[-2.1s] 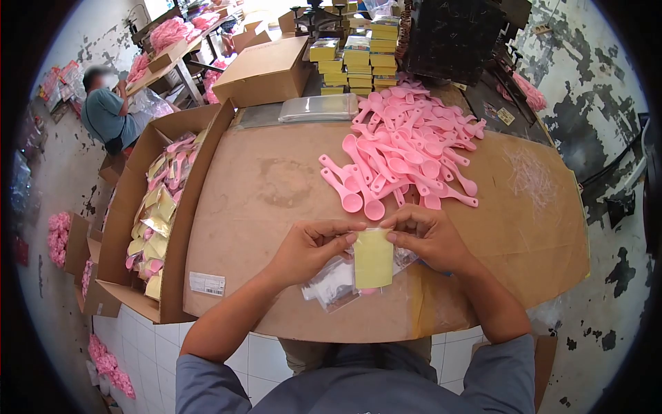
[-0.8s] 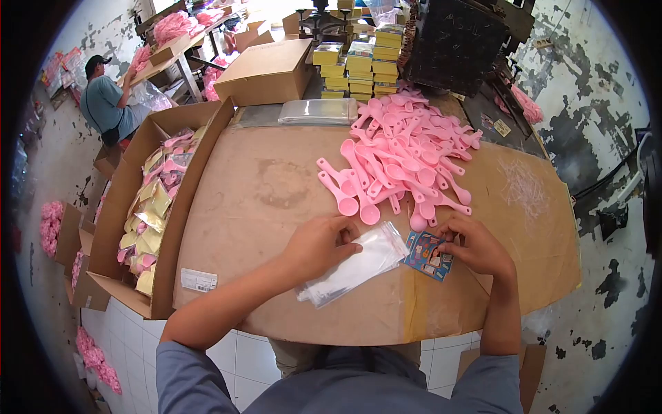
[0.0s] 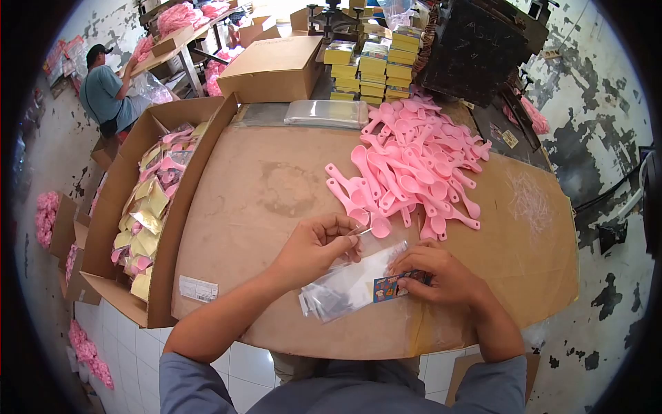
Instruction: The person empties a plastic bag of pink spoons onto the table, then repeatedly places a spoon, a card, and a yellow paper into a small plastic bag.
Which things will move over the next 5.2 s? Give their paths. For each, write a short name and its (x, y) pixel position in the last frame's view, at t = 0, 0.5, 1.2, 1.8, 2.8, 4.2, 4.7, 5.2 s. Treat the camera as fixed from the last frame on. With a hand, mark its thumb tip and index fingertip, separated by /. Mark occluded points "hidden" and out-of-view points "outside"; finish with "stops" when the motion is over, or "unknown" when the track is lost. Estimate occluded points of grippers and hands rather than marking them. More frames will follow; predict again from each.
small clear plastic bag: (350, 267) (358, 278) (360, 283) (362, 286) (353, 240) (363, 281) (361, 281) (382, 287)
blue picture card with yellow back: (395, 286) (414, 240) (416, 238) (393, 266) (349, 243) (363, 281) (363, 281) (384, 293)
pink plastic spoon: hidden hidden hidden hidden hidden (423, 225) (359, 282) (390, 288)
left hand: (356, 240)/(362, 229) (370, 250)/(370, 250) (373, 257)/(376, 253) (374, 270)/(379, 258) (350, 220)/(355, 209) (370, 254)/(376, 240) (368, 250)/(375, 234) (372, 274)/(382, 234)
right hand: (405, 284)/(397, 273) (425, 237)/(425, 221) (425, 234)/(427, 219) (404, 257)/(404, 231) (388, 202)/(396, 164) (420, 220)/(450, 182) (396, 249)/(396, 218) (415, 279)/(415, 271)

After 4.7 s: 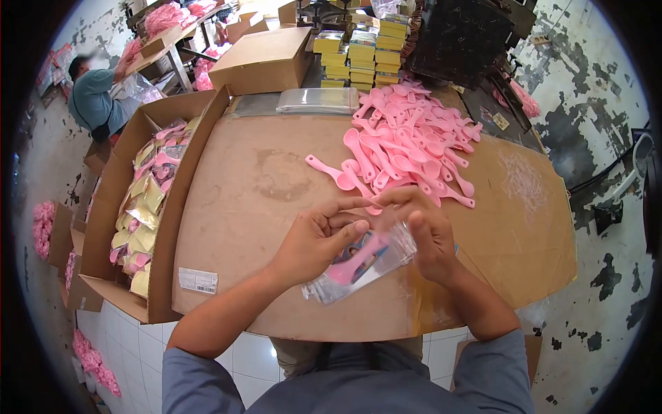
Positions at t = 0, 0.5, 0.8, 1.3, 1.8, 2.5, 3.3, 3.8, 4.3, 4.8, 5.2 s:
small clear plastic bag: (360, 257) (381, 253) (393, 254) (377, 277) (375, 273) (377, 251) (376, 239) (380, 242) (380, 242) (378, 230) (140, 170)
blue picture card with yellow back: (362, 256) (384, 262) (401, 267) (378, 283) (375, 277) (378, 254) (376, 242) (380, 242) (380, 241) (380, 228) (139, 178)
pink plastic spoon: (358, 259) (390, 258) (380, 280) (365, 310) (363, 306) (369, 288) (376, 267) (373, 271) (376, 271) (373, 264) (141, 158)
left hand: (366, 225)/(371, 210) (371, 246)/(378, 207) (387, 255)/(397, 224) (374, 245)/(379, 215) (369, 242)/(374, 218) (361, 217)/(365, 196) (355, 221)/(362, 212) (351, 220)/(363, 210) (356, 219)/(364, 210) (363, 220)/(368, 205) (170, 174)/(204, 141)
right hand: (393, 223)/(391, 191) (414, 245)/(414, 235) (412, 237)/(412, 223) (394, 235)/(397, 220) (454, 201)/(454, 199) (515, 205)/(516, 186) (399, 220)/(389, 211) (406, 218)/(396, 210) (402, 222)/(395, 210) (397, 238)/(384, 216) (448, 231)/(446, 212)

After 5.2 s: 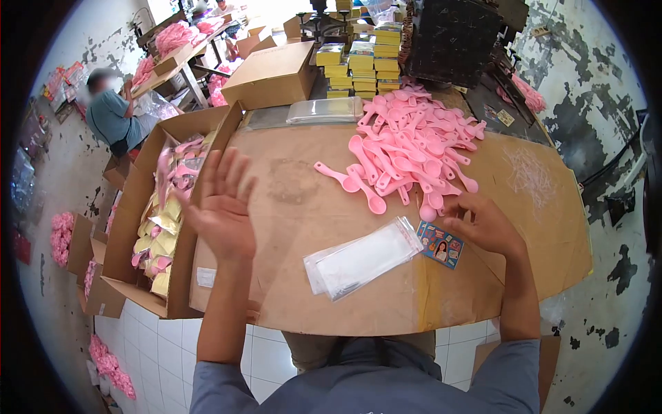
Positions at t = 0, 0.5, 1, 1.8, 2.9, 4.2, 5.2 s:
small clear plastic bag: (364, 257) (376, 256) (361, 251) (373, 261) (353, 239) (364, 259) (381, 245)
blue picture card with yellow back: (442, 247) (443, 243) (410, 237) (403, 248) (351, 239) (354, 273) (380, 263)
pink plastic spoon: hidden hidden hidden hidden hidden (364, 256) (377, 225)
left hand: (189, 179)/(218, 151) (378, 242)/(371, 228) (364, 225)/(360, 220) (382, 252)/(386, 231) (355, 210)/(360, 200) (368, 234)/(379, 227) (383, 244)/(389, 211)
right hand: (448, 226)/(446, 207) (452, 237)/(454, 222) (416, 237)/(410, 224) (405, 242)/(397, 220) (431, 185)/(432, 172) (417, 211)/(372, 181) (397, 207)/(396, 193)

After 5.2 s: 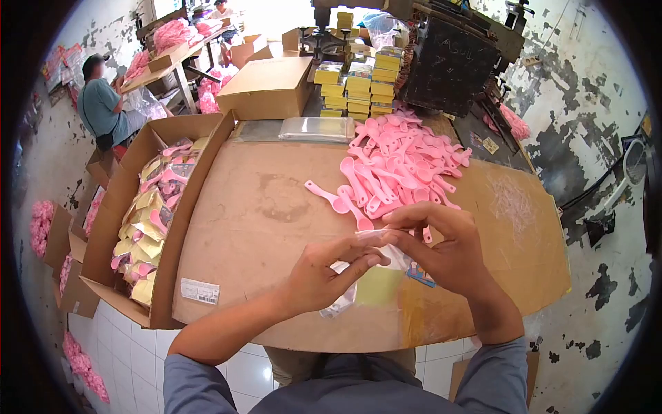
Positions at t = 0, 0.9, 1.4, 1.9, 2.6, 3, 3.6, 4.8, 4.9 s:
small clear plastic bag: (376, 267) (370, 288) (371, 275) (372, 267) (372, 268) (373, 270) (370, 261) hidden hidden
blue picture card with yellow back: (378, 285) (366, 300) (372, 278) (372, 269) (371, 270) (373, 271) (370, 263) hidden hidden
small clear plastic bag: hidden hidden hidden hidden hidden hidden (339, 289) (366, 265) (360, 268)
left hand: (378, 266)/(384, 235) (368, 276)/(375, 239) (361, 250)/(369, 236) (358, 245)/(366, 238) (356, 249)/(365, 240) (353, 251)/(364, 241) (351, 245)/(358, 232) (355, 254)/(348, 248) (352, 250)/(350, 242)
right hand: (395, 233)/(395, 220) (422, 216)/(426, 211) (538, 217)/(541, 203) (386, 254)/(378, 238) (394, 247)/(388, 239) (398, 250)/(390, 242) (389, 264)/(380, 240) (440, 261)/(437, 247) (441, 257)/(437, 243)

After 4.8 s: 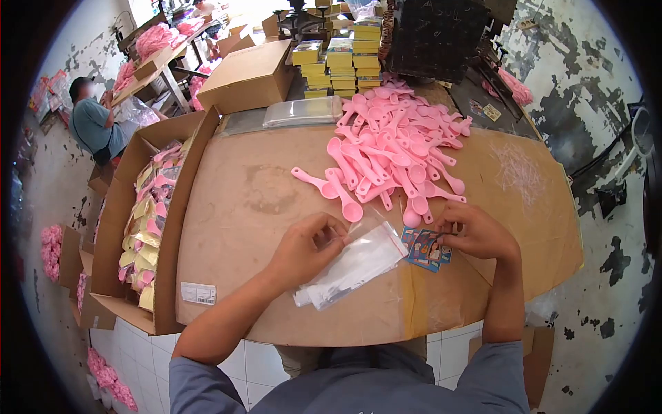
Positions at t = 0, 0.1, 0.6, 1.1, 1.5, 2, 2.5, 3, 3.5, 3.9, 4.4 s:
small clear plastic bag: (357, 256) (350, 259) (349, 259) (314, 240) (340, 268) (347, 269) (343, 279) (343, 266) (341, 265) (339, 261) (342, 271)
blue picture card with yellow back: (429, 249) (426, 240) (417, 250) (384, 258) (387, 231) (394, 221) (374, 258) (343, 264) (340, 264) (337, 258) (341, 269)
pink plastic spoon: hidden hidden hidden hidden hidden hidden hidden hidden (415, 175) (389, 219) (384, 231)
left hand: (346, 243)/(339, 237) (342, 239)/(339, 231) (337, 238)/(341, 229) (317, 219)/(321, 212) (348, 242)/(351, 245) (352, 245)/(356, 245) (358, 260)/(361, 252) (348, 242)/(352, 238) (346, 238)/(351, 237) (346, 240)/(350, 233) (353, 249)/(357, 239)
right hand: (441, 244)/(437, 229) (442, 240)/(437, 225) (425, 247)/(418, 240) (390, 257)/(385, 244) (397, 232)/(394, 214) (403, 221)/(400, 204) (377, 254)/(367, 234) (405, 219)/(409, 207) (443, 182)/(444, 170) (426, 215)/(421, 198) (417, 220)/(411, 203)

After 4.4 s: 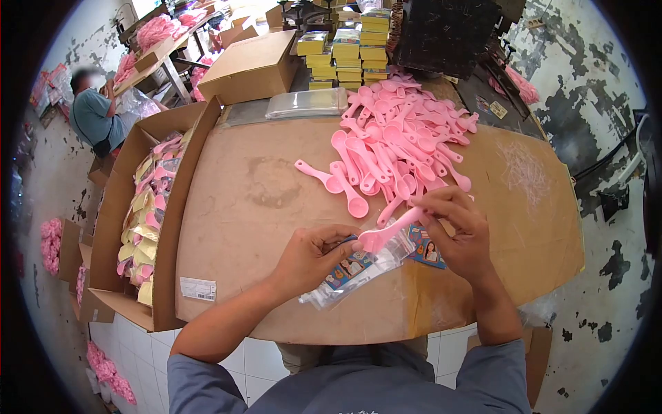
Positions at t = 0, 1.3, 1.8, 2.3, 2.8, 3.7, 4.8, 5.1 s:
small clear plastic bag: (346, 269) (358, 271) (352, 253) (364, 269) (355, 281) (347, 259) (371, 258) (370, 260)
blue picture card with yellow back: (346, 267) (357, 276) (360, 277) (364, 278) (356, 290) (348, 260) (371, 259) (370, 262)
pink plastic spoon: (391, 229) (371, 250) (367, 261) hidden hidden hidden (374, 287) (372, 289)
left hand: (358, 246)/(362, 236) (365, 254)/(371, 243) (352, 249)/(365, 220) (362, 257)/(374, 237) (359, 254)/(359, 218) (344, 230)/(351, 215) (348, 238)/(353, 227) (345, 244)/(355, 231)
right hand: (425, 218)/(421, 201) (392, 238)/(394, 220) (383, 260)/(374, 253) (383, 235)/(378, 221) (373, 241)/(373, 218) (536, 187)/(539, 171) (389, 232)/(382, 226) (391, 238)/(387, 232)

